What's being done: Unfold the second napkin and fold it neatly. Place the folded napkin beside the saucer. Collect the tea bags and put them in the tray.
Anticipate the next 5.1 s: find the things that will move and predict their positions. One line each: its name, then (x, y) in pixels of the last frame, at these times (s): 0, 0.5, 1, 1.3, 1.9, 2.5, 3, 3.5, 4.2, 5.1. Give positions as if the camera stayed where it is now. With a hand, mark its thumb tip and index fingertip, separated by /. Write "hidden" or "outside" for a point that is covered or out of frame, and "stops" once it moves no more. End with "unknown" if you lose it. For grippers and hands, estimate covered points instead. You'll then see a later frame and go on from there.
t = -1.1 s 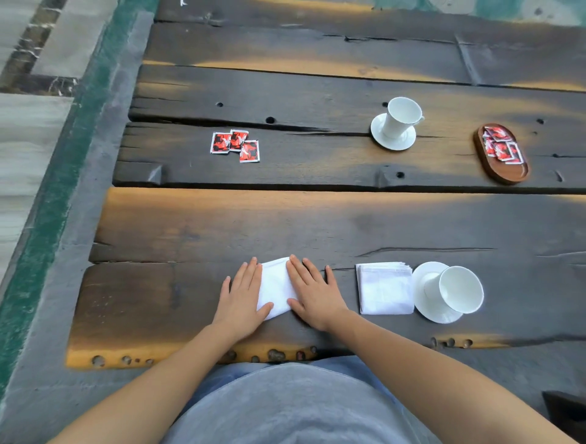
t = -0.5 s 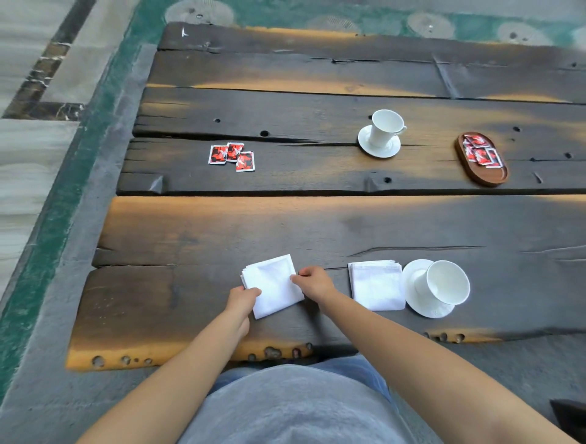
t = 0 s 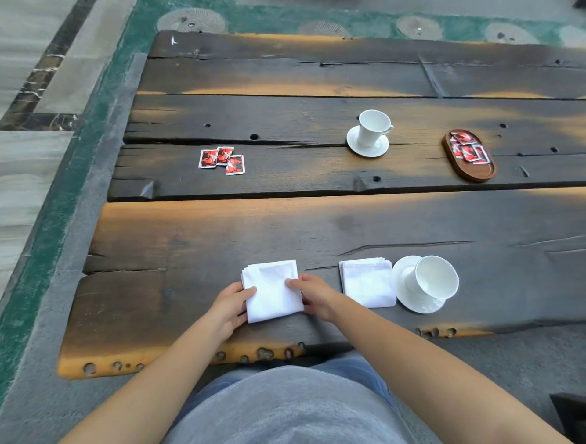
folded white napkin: (272, 290) (346, 228) (425, 170) (425, 150) (413, 144) stops
left hand: (254, 288)/(256, 285) (330, 222)/(326, 220) (412, 164)/(405, 166) (415, 142)/(406, 145) (399, 150)/(391, 151) (419, 166)/(402, 146) (417, 169)/(407, 143) (403, 171)/(394, 136) (310, 172)/(288, 129) (214, 170)/(187, 149)
right hand: (286, 281)/(286, 284) (364, 219)/(359, 222) (442, 166)/(436, 165) (441, 145)/(436, 146) (425, 144)/(422, 144) (425, 147)/(427, 133) (416, 147)/(425, 132) (417, 165)/(426, 137) (327, 168)/(332, 136) (227, 167)/(237, 144)

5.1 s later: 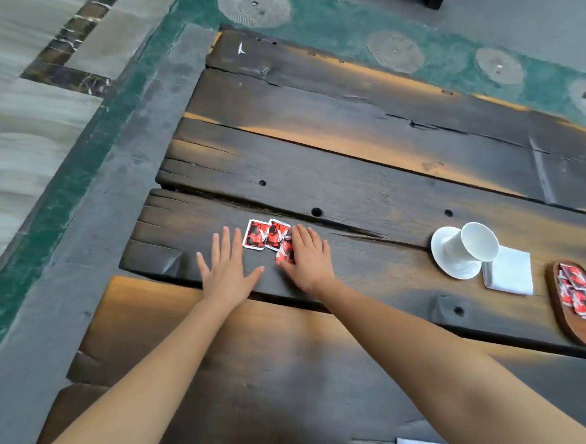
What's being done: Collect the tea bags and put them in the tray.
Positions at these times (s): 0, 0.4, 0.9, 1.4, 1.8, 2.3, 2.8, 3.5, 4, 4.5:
red tea bag packet: (287, 252) (292, 254) (266, 272) (226, 269) (223, 272) (254, 301) (344, 346) outside outside (577, 319)
bunch of red tea bags: (266, 234) (266, 234) (266, 234) (260, 233) (262, 241) (304, 288) (395, 342) outside outside outside
left hand: (261, 263)/(233, 227) (264, 267)/(239, 233) (271, 274)/(273, 268) (231, 270)/(234, 267) (229, 272)/(232, 268) (255, 308)/(266, 299) (345, 356)/(352, 341) outside outside (577, 323)/(573, 314)
right hand: (277, 257)/(294, 224) (288, 258)/(299, 238) (278, 261)/(272, 258) (250, 235)/(279, 219) (262, 243)/(265, 235) (304, 295)/(299, 281) (402, 356)/(395, 330) outside outside outside

